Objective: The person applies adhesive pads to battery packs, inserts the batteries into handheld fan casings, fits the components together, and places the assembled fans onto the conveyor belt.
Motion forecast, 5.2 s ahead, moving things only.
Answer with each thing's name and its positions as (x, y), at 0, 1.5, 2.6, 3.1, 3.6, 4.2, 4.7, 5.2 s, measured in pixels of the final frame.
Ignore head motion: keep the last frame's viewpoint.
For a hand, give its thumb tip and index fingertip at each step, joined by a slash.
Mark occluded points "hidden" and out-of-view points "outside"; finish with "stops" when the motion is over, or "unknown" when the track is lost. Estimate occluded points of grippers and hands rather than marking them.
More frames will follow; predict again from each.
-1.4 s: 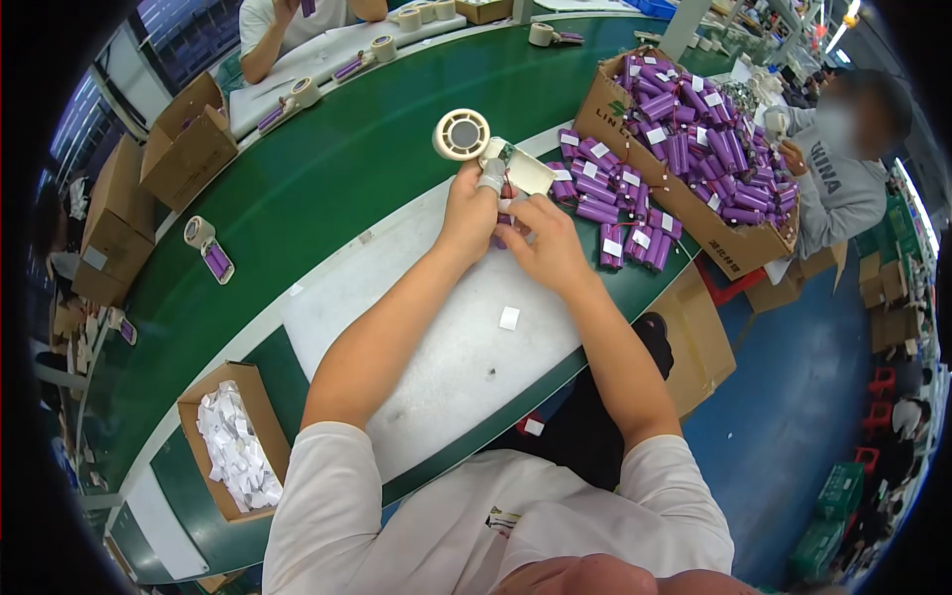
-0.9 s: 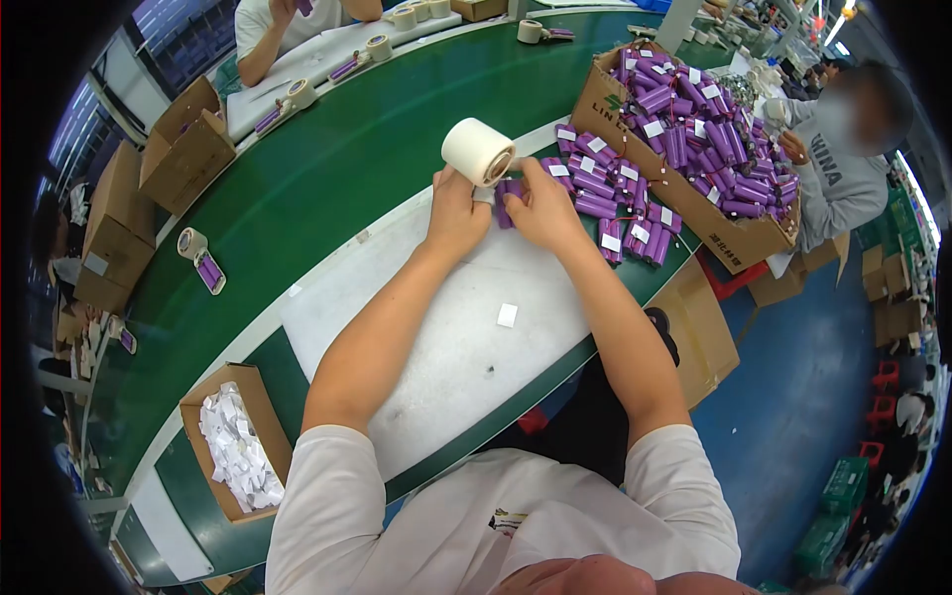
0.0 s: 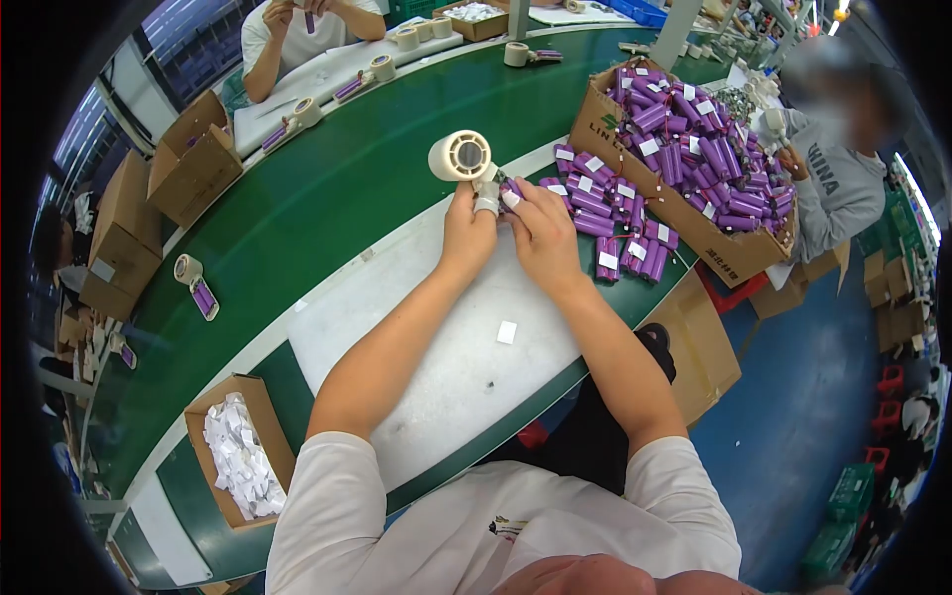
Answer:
cream handheld fan casing: (476, 173) (283, 211) stops
purple battery pack: (510, 195) (273, 193) stops
left hand: (488, 185)/(493, 171) (464, 176)/(470, 171) (500, 440)/(610, 421) (536, 377)/(620, 363) (503, 358)/(585, 355) (446, 340)/(519, 354) (392, 374)/(488, 415) (299, 579)/outside
right hand: (516, 215)/(510, 196) (501, 232)/(511, 230) (493, 260)/(501, 253) stops

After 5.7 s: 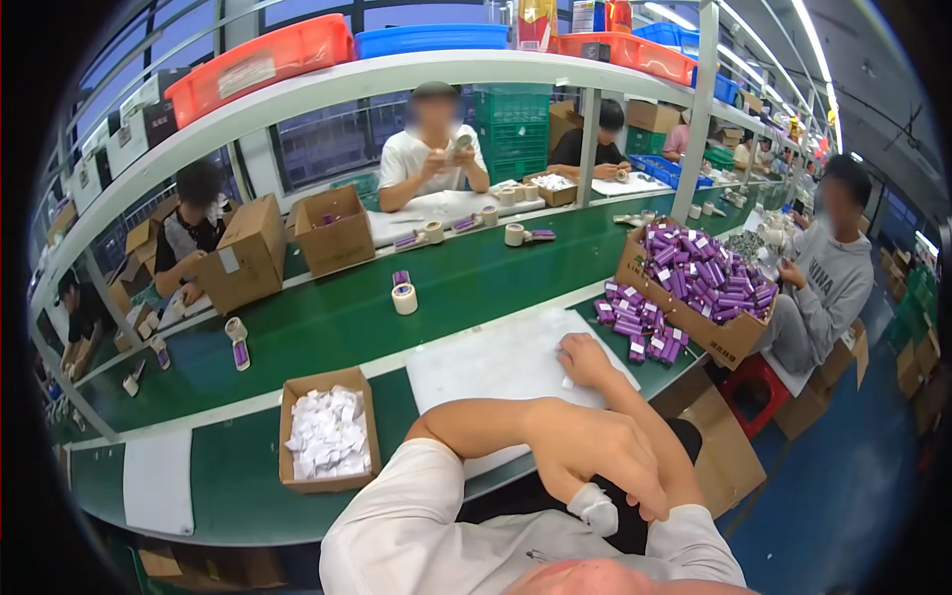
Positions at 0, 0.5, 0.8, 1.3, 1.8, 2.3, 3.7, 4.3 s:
smartphone: hidden hidden hidden hidden outside (420, 25) (426, 28) (424, 37)
left hand: (603, 523)/(657, 514) (589, 468)/(597, 463) (537, 425)/(532, 413) (493, 418)/(474, 391) (504, 417)/(476, 387) (507, 414)/(475, 386) unknown
right hand: (561, 357)/(563, 349) (564, 363)/(566, 354) (567, 383)/(567, 372) (569, 362)/(571, 361) (496, 1)/(488, 1) (444, 38)/(427, 41) (420, 12)/(428, 27) (421, 14)/(431, 32)

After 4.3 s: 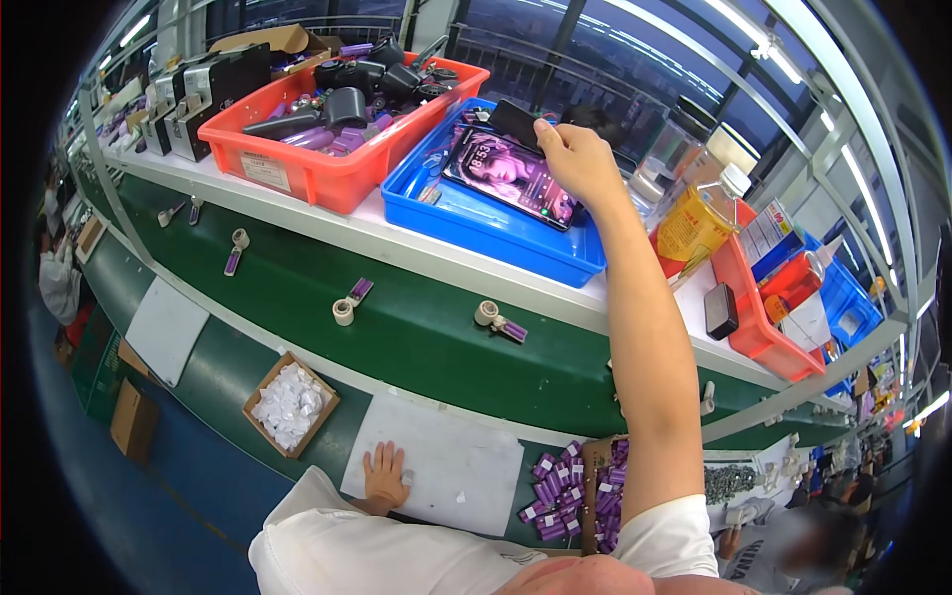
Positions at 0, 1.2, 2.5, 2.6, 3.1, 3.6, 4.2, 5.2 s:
white adhesive backing square: (461, 497) (461, 497) (326, 424) (315, 416) hidden hidden hidden hidden
cream handheld fan casing: hidden (600, 388) (600, 388) (600, 388) (600, 388) (600, 388) (562, 391) (523, 478)
left hand: (408, 477)/(400, 452) (424, 440)/(431, 431) (505, 449)/(510, 445) (505, 448)/(510, 445) (508, 445)/(514, 441) (544, 405)/(553, 392) (551, 405)/(569, 388) (505, 493)/(518, 492)
right hand: (537, 124)/(549, 147) (478, 500)/(484, 492) (375, 445)/(374, 442) (328, 437)/(325, 427) (451, 500)/(453, 494) (487, 526)/(490, 519) (491, 537)/(495, 530) (522, 492)/(549, 479)

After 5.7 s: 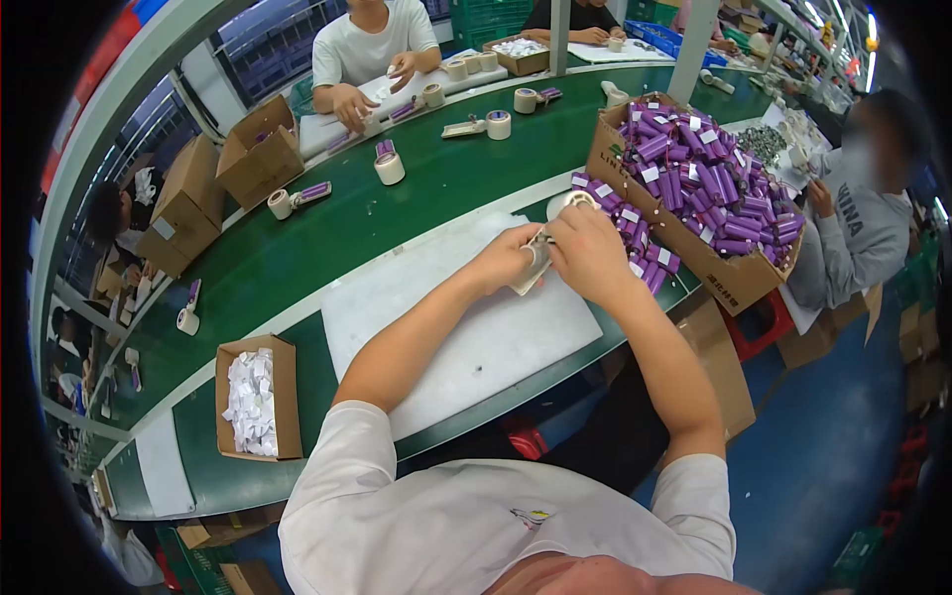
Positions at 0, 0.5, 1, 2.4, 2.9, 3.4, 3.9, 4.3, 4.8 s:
cream handheld fan casing: (552, 232) (549, 198) (546, 184) (511, 220) (494, 185) (512, 196) (515, 193) (513, 190) (522, 194)
purple battery pack: hidden hidden hidden hidden (506, 276) (514, 259) (519, 257) stops
white adhesive backing square: hidden hidden hidden hidden (506, 273) (512, 258) (518, 256) stops
left hand: (530, 259)/(558, 242) (532, 239)/(546, 198) (530, 228)/(545, 192) (509, 210)/(523, 219) (502, 196)/(509, 184) (519, 213)/(528, 210) (521, 210)/(532, 206) (520, 207)/(531, 201) (527, 214)/(536, 204)
right hand: (556, 245)/(555, 236) (550, 235)/(552, 223) (549, 214)/(554, 204) (591, 177)/(595, 167) (517, 245)/(519, 243) (525, 227)/(527, 228) (533, 225)/(535, 229) stops

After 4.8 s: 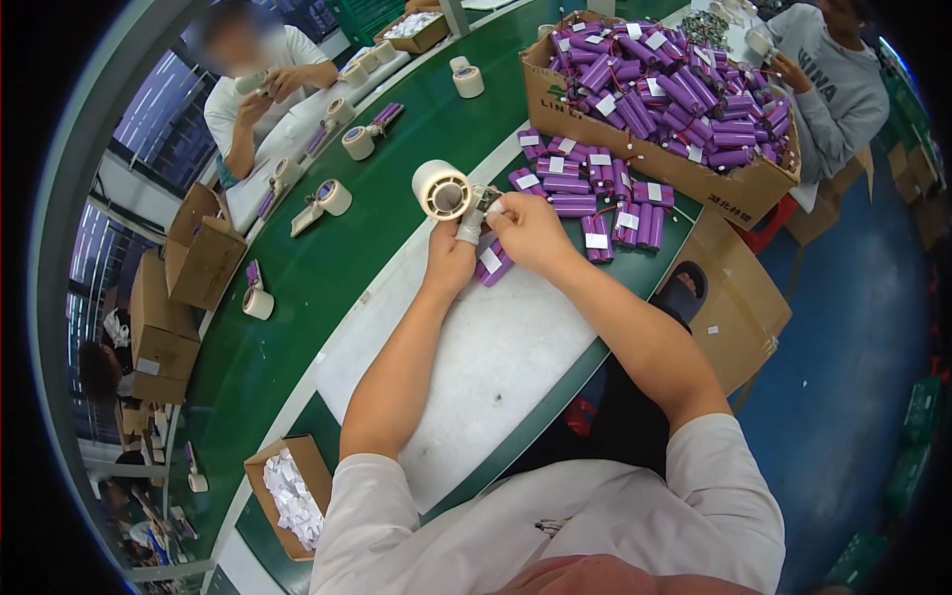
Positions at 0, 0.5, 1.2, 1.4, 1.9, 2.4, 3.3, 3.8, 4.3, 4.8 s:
cream handheld fan casing: (458, 195) (471, 201) (441, 179) (451, 175) (477, 171) (439, 182) (459, 178) (459, 177) (455, 166) (387, 219)
purple battery pack: (494, 262) (501, 261) (496, 219) (490, 234) (507, 237) (485, 238) (499, 219) (491, 212) (490, 183) (416, 238)
white adhesive backing square: (491, 260) (493, 263) (474, 232) (465, 244) (481, 248) (478, 242) hidden hidden hidden hidden
left hand: (476, 212)/(482, 193) (475, 224)/(487, 195) (430, 191)/(430, 179) (431, 190)/(439, 175) (450, 188)/(462, 182) (435, 192)/(444, 182) (454, 212)/(452, 188) (451, 222)/(457, 197) (458, 203)/(457, 183) (439, 204)/(435, 191)
right hand: (491, 218)/(493, 222) (495, 222)/(490, 231) (479, 238)/(495, 222) (471, 242)/(480, 235) (490, 243)/(496, 235) (487, 234)/(494, 226) (488, 226)/(493, 199) (483, 221)/(474, 198) (490, 216)/(481, 194) (470, 221)/(458, 202)

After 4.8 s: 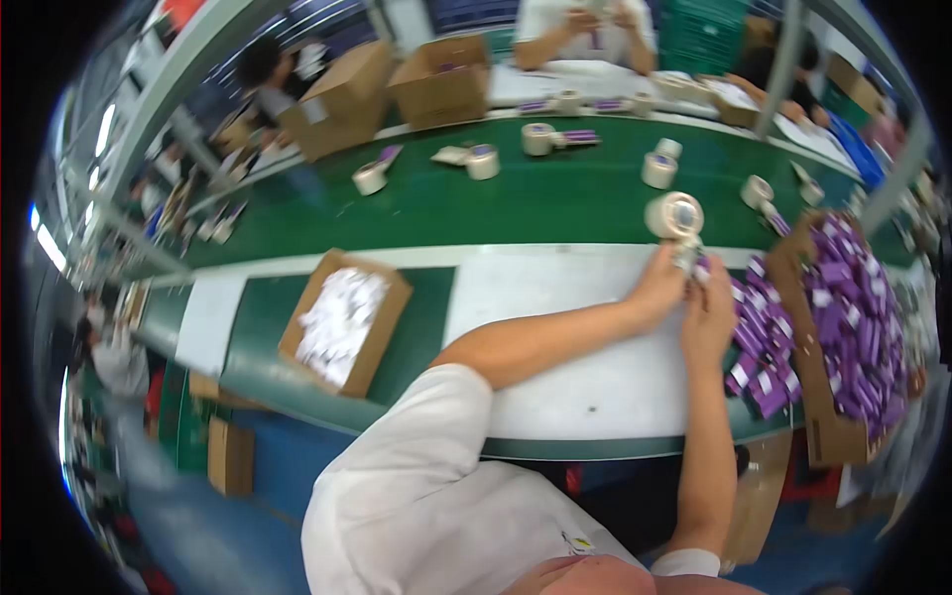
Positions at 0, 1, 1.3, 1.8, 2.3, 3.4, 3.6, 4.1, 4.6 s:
cream handheld fan casing: (681, 234) (692, 251) (661, 197) (519, 161) stops
purple battery pack: (701, 269) (683, 298) (646, 241) (503, 194) stops
cream handheld fan casing: (470, 159) (470, 159) (470, 159) (470, 159) (498, 102) (668, 318) (620, 352) (611, 366) (616, 384)
cream fan with purple battery: (553, 138) (553, 138) (553, 138) (553, 138) (553, 138) (553, 138) (553, 138) (462, 144) (498, 96)
left hand: (688, 252)/(690, 240) (696, 274)/(703, 255) (648, 213)/(641, 192) (519, 154)/(509, 144) (526, 126)/(517, 107) (659, 288)/(681, 300) (608, 175)/(617, 162) (460, 146)/(459, 134) (513, 102)/(498, 95)
right hand: (696, 284)/(701, 265) (705, 285)/(714, 279) (671, 302)/(675, 290) (654, 318)/(662, 311) (651, 312)/(664, 292) (687, 326)/(706, 297) (639, 343)/(655, 316) (643, 342)/(656, 317) (642, 336)/(655, 308)

